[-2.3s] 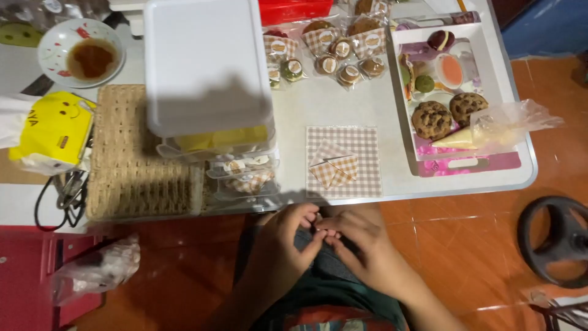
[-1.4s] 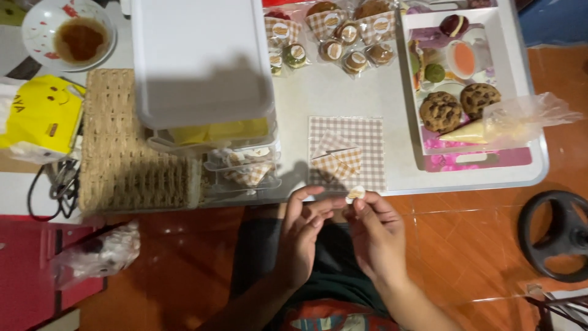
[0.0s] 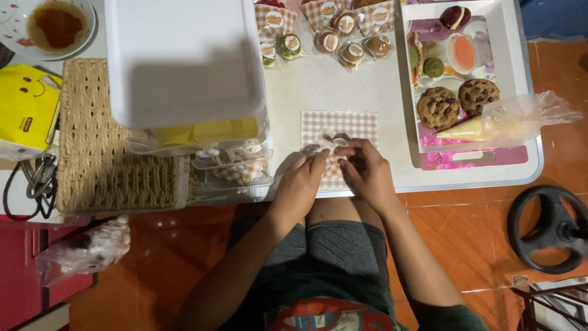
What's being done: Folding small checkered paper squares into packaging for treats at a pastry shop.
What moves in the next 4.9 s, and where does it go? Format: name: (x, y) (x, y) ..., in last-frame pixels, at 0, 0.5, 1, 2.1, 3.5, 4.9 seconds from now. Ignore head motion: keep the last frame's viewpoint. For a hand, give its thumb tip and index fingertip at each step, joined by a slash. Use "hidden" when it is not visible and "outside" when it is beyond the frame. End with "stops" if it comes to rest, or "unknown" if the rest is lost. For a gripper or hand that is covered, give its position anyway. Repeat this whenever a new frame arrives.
folded checkered paper pouch: (330, 158) (330, 160) (330, 156) (330, 157) (333, 191) (233, 183)
small round label sticker: (340, 142) (341, 152) (330, 160) (330, 160) (332, 196) hidden
left hand: (316, 170)/(327, 150) (323, 166)/(324, 151) (318, 166)/(324, 155) (320, 170)/(325, 165) (322, 203)/(324, 203) (235, 207)/(230, 196)
right hand: (340, 164)/(344, 146) (347, 151)/(349, 153) (342, 160)/(344, 162) (363, 152)/(368, 139) (369, 200)/(366, 198) (259, 197)/(252, 173)

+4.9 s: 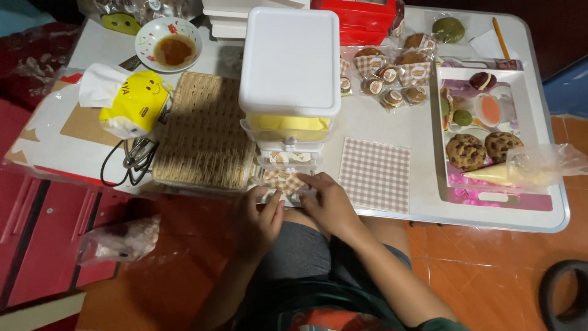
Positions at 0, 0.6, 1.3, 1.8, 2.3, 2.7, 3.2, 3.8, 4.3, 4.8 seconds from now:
stack of checkered paper squares in a clear sleeve: (375, 176) (375, 176) (373, 179) (366, 185) (368, 194) (370, 197) (372, 188) (371, 187) (366, 184) (371, 178)
left hand: (282, 201)/(280, 190) (300, 201)/(286, 180) (324, 207)/(317, 193) (350, 220)/(354, 212) (342, 216)/(344, 214) (345, 203)/(348, 188) (347, 216)/(356, 199) (347, 206)/(356, 194) (346, 210)/(350, 196) (360, 204)/(353, 203)
right hand: (302, 197)/(299, 177) (372, 211)/(380, 192) (373, 221)/(378, 205) (380, 219)/(378, 217) (384, 229)/(384, 211) (370, 237)/(372, 229) (365, 226)/(363, 214) (368, 223)/(363, 216) (389, 224)/(388, 218) (370, 216)/(368, 212)

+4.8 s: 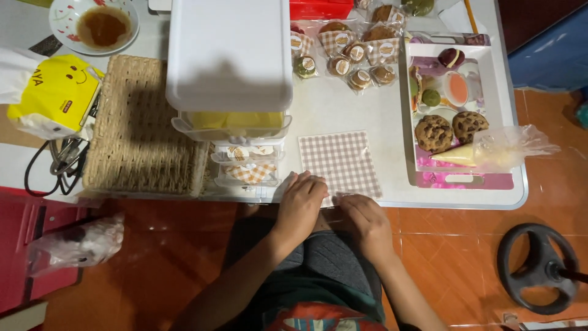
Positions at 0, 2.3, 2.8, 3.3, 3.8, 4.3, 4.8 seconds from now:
stack of checkered paper squares in a clear sleeve: (340, 167) (338, 152) (338, 152) (338, 152) (344, 151) (338, 179) (373, 208)
single checkered paper square: hidden (371, 195) (444, 149) (341, 139) (368, 137) (426, 142) (476, 211)
right hand: (340, 208)/(338, 204) (416, 206)/(399, 205) (501, 148)/(499, 150) (344, 173)/(342, 174) (400, 167)/(405, 161) (455, 171)/(466, 175) (459, 202)/(449, 196)

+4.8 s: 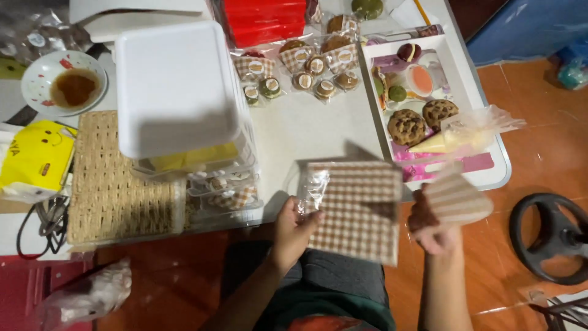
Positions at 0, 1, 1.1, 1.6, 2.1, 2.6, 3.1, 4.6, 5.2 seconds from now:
stack of checkered paper squares in a clear sleeve: (353, 211) (307, 164) (303, 168) (310, 164) stops
single checkered paper square: (455, 196) (334, 169) (337, 167) (325, 174) (319, 173) (316, 168) stops
left hand: (327, 211)/(312, 207) (302, 196)/(285, 159) (297, 189)/(294, 161) (320, 212)/(316, 197) (309, 193)/(300, 174) (305, 188)/(303, 171) (315, 187)/(305, 167) stops
right hand: (437, 190)/(426, 185) (349, 191)/(346, 188) (351, 190)/(345, 185) (348, 196)/(343, 189) (328, 162)/(331, 164) (319, 159)/(312, 150) (319, 153)/(311, 148) stops

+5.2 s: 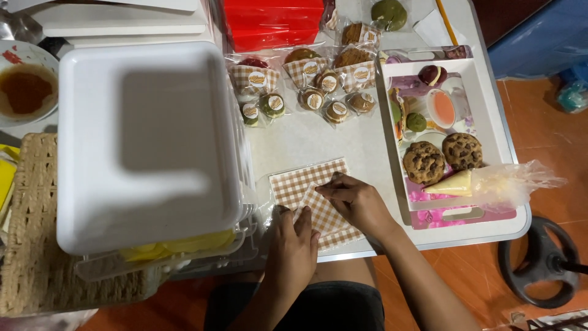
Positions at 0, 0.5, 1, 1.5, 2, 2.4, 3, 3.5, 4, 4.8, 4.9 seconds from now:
single checkered paper square: (322, 211) (320, 211) (319, 214) (320, 214) (319, 213) (319, 214) (318, 215) (317, 216) (317, 220) (355, 291) (359, 300)
left hand: (317, 232)/(307, 208) (318, 233)/(305, 208) (289, 232)/(293, 210) (288, 233)/(295, 212) (291, 232)/(299, 213) (292, 229)/(299, 214) (292, 227)/(297, 213) (287, 225)/(295, 209) (290, 227)/(292, 216) (342, 307)/(349, 294) (341, 320)/(349, 308)
right hand: (327, 197)/(317, 187) (326, 199)/(317, 189) (324, 203)/(319, 192) (322, 203)/(319, 193) (320, 203)/(318, 194) (319, 204)/(318, 193) (320, 203)/(317, 193) (321, 205)/(316, 191) (324, 220)/(326, 196) (372, 286)/(379, 272) (377, 298)/(384, 279)

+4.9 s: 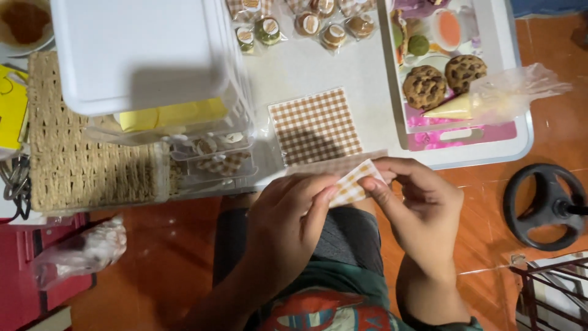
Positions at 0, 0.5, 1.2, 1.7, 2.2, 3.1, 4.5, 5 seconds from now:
single checkered paper square: (346, 179) (347, 180) (340, 221) (337, 218) (347, 214) (360, 222) (321, 132) (319, 135)
left hand: (328, 189)/(336, 180) (332, 212)/(324, 176) (319, 180)/(322, 159) (338, 209)/(331, 188) (333, 211)/(338, 200) (344, 225)/(349, 214) (337, 152)/(324, 126) (342, 160)/(317, 128)
right hand: (365, 183)/(372, 167) (383, 218)/(391, 201) (374, 258)/(368, 256) (357, 209)/(363, 200) (364, 207)/(368, 200) (371, 211)/(376, 205) (322, 109)/(323, 103) (316, 110)/(312, 109)

